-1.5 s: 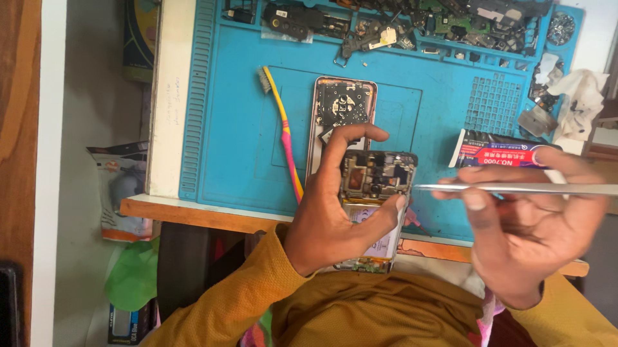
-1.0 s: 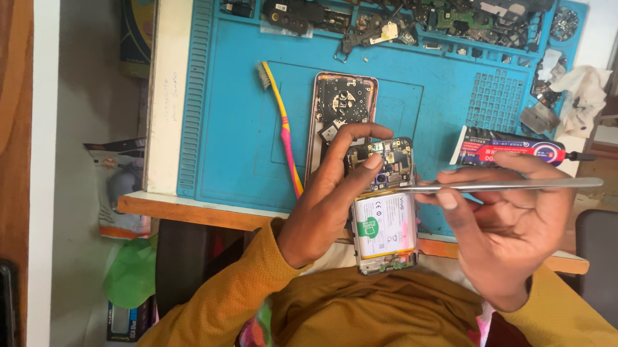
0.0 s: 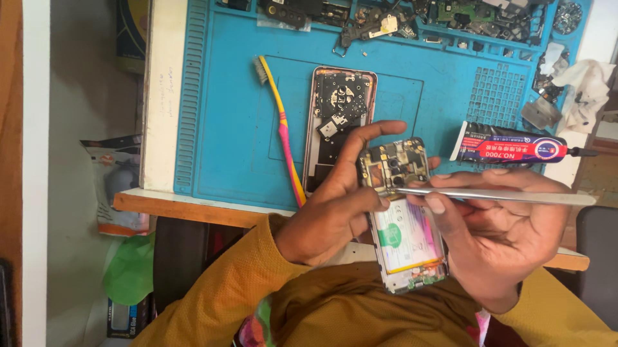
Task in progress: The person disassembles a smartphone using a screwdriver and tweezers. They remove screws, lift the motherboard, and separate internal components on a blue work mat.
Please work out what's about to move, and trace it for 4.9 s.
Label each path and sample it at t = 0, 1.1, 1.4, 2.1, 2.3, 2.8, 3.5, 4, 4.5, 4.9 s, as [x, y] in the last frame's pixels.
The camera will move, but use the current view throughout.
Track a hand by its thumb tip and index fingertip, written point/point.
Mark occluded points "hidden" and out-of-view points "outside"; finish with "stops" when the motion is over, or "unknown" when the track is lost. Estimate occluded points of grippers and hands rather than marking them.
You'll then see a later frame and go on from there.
opened smartphone chassis with battery: [403, 218] [412, 224] [412, 231] [405, 242] [404, 242] [400, 238] [395, 244] [394, 257] [393, 244] [391, 234]
metal tweezers: [497, 195] [507, 227] [532, 196] [532, 161] [538, 165] [537, 173] [533, 168] [525, 140] [531, 149] [525, 169]
phone motherboard: [394, 169] [403, 171] [411, 183] [410, 191] [410, 191] [404, 188] [403, 194] [406, 204] [402, 196] [396, 189]
left hand: [380, 207]/[401, 122] [395, 215]/[406, 117] [399, 226]/[427, 138] [412, 220]/[425, 167] [409, 220]/[425, 166] [404, 219]/[421, 163] [401, 227]/[425, 163] [408, 239]/[435, 168] [404, 226]/[427, 160] [401, 223]/[421, 152]
right hand: [442, 191]/[495, 170] [439, 210]/[455, 200] [510, 190]/[550, 164] [509, 165]/[548, 133] [522, 164]/[561, 124] [512, 162]/[555, 137] [503, 161]/[505, 150] [489, 169]/[493, 161] [494, 159]/[495, 152] [481, 189]/[485, 170]

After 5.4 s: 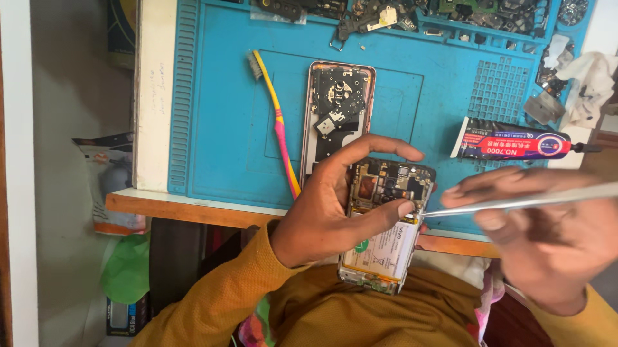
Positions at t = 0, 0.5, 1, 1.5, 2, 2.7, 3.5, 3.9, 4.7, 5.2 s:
metal tweezers: [526, 201] [521, 192] [519, 188] [527, 220] [529, 214] [527, 207] [522, 215] [525, 204] [523, 182] [511, 169]
phone motherboard: [391, 186] [390, 185] [382, 179] [384, 179] [385, 180] [383, 178] [381, 178] [383, 183] stops
left hand: [410, 208]/[411, 161] [408, 223]/[413, 153] [408, 209]/[417, 150] [404, 217]/[417, 147] [408, 216]/[419, 148] [403, 208]/[416, 145] [402, 208]/[416, 145] [406, 211]/[420, 148] [408, 224]/[424, 157] [405, 223]/[417, 162]
right hand: [486, 204]/[509, 180] [469, 194]/[491, 165] [458, 192]/[489, 156] [473, 206]/[526, 190] [483, 199]/[541, 184] [470, 198]/[528, 162] [461, 197]/[549, 171] [465, 205]/[539, 161] [473, 182]/[531, 160] [472, 179]/[509, 162]

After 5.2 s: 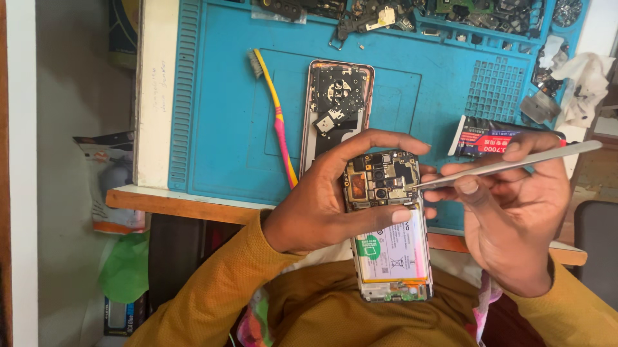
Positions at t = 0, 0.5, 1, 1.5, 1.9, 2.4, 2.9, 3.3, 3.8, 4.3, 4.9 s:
opened smartphone chassis with battery: [389, 229] [387, 230] [384, 225] [382, 226] [382, 216] [382, 219] [382, 220] [380, 220] [381, 229] [372, 224] [323, 178]
metal tweezers: [507, 166] [480, 159] [471, 160] [484, 150] [467, 150] [427, 199] stops
phone motherboard: [382, 180] [384, 184] [381, 183] [382, 183] [382, 145] [384, 138] [404, 136] [399, 125] [443, 87] [448, 90] [469, 91]
left hand: [404, 219]/[416, 158] [395, 223]/[412, 147] [385, 218]/[400, 139] [397, 222]/[411, 150] [380, 164]/[411, 145] [373, 159]/[410, 147] [400, 199]/[409, 141] [392, 187]/[401, 135] [394, 188]/[403, 156] [389, 179]/[392, 140] [334, 132]/[331, 88]
right hand: [469, 175]/[505, 159] [466, 166]/[479, 150] [464, 167]/[472, 148] [487, 154]/[482, 134] [448, 168]/[461, 136] [457, 145]/[452, 126] [440, 130]/[421, 124] [434, 123]/[412, 126] [469, 97]/[455, 103] [458, 121]/[445, 91] [467, 118]/[451, 86]

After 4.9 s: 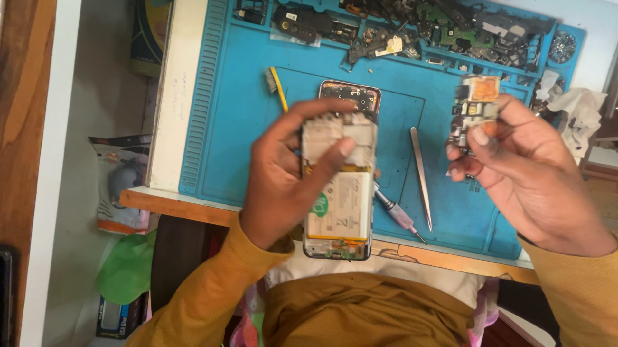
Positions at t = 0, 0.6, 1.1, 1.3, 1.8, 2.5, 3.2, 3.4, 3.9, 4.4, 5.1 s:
opened smartphone chassis with battery: [339, 187] [355, 192] [354, 195] [357, 191] [443, 181] [454, 136] [456, 169] stops
phone motherboard: [475, 118] [421, 177] [457, 162] [476, 150] [487, 165] [470, 179] [467, 127] [459, 130] [454, 128] [457, 131] [449, 134]
left hand: [352, 146]/[351, 107] [361, 174]/[372, 121] [365, 175]/[374, 120] [364, 173]/[371, 122] [451, 142]/[469, 99] [465, 156]/[483, 102] [433, 123]/[442, 91] [433, 127]/[443, 91] [427, 142]/[437, 129] [420, 148]/[436, 128] [411, 148]/[432, 130]
right hand: [472, 141]/[458, 112] [423, 193]/[425, 171] [457, 179]/[465, 169] [480, 179]/[459, 139] [521, 198]/[526, 173] [494, 214]/[512, 208] [528, 156]/[554, 112] [484, 151]/[460, 135] [470, 152]/[446, 150] [467, 157]/[446, 156] [459, 159]/[438, 157]

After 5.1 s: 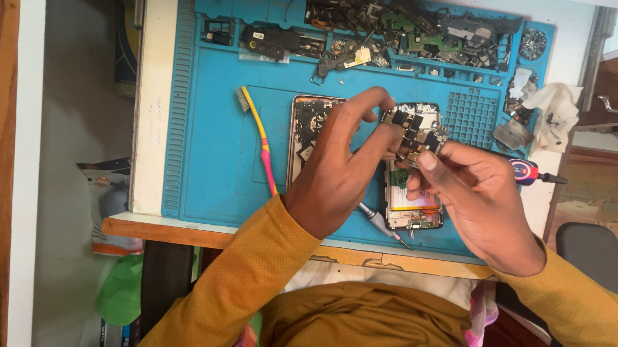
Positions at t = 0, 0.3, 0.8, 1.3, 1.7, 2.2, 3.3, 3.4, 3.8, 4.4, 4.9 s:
phone motherboard: [413, 137] [425, 124] [412, 133] [405, 141] [398, 152] [389, 154] [395, 147] [393, 147] [389, 160] [391, 167] [388, 142]
small black camera module: hidden [356, 152] [305, 192] [305, 192] hidden hidden hidden hidden hidden hidden hidden
left hand: [376, 153]/[392, 135] [334, 147]/[350, 126] [291, 171]/[296, 169] [305, 181]/[301, 176] [375, 166]/[378, 149] [357, 177]/[372, 144] [316, 195]/[314, 190] [330, 192]/[327, 179] [381, 185]/[387, 166] [364, 176]/[382, 155] [324, 214]/[327, 203]
right hand: [428, 161]/[409, 159] [444, 147]/[424, 148] [433, 154]/[417, 159] [424, 160]/[417, 176] [418, 169]/[402, 177] [411, 175]/[394, 180] [419, 162]/[410, 176] [419, 165]/[409, 178] [400, 191]/[387, 185] [394, 196]/[384, 194] [410, 168]/[403, 178]

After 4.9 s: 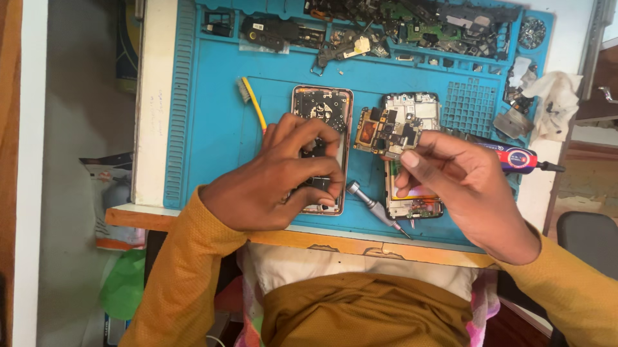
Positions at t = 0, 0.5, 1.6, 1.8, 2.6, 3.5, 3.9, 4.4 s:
phone motherboard: [387, 134] [387, 138] [379, 175] [380, 178] [371, 180] [370, 172] [367, 168] [379, 155]
left hand: [325, 206]/[327, 194] [342, 189]/[339, 174] [347, 169]/[370, 157] [345, 174]/[373, 161] [334, 165]/[350, 165] [346, 171]/[356, 152] [337, 160]/[353, 155] [330, 184]/[337, 175]
right hand: [410, 160]/[403, 170] [410, 162]/[402, 172] [419, 173]/[395, 158] [421, 174]/[396, 160] [413, 175]/[388, 164] [410, 172]/[389, 157] [405, 172]/[384, 166] [413, 159]/[392, 149]

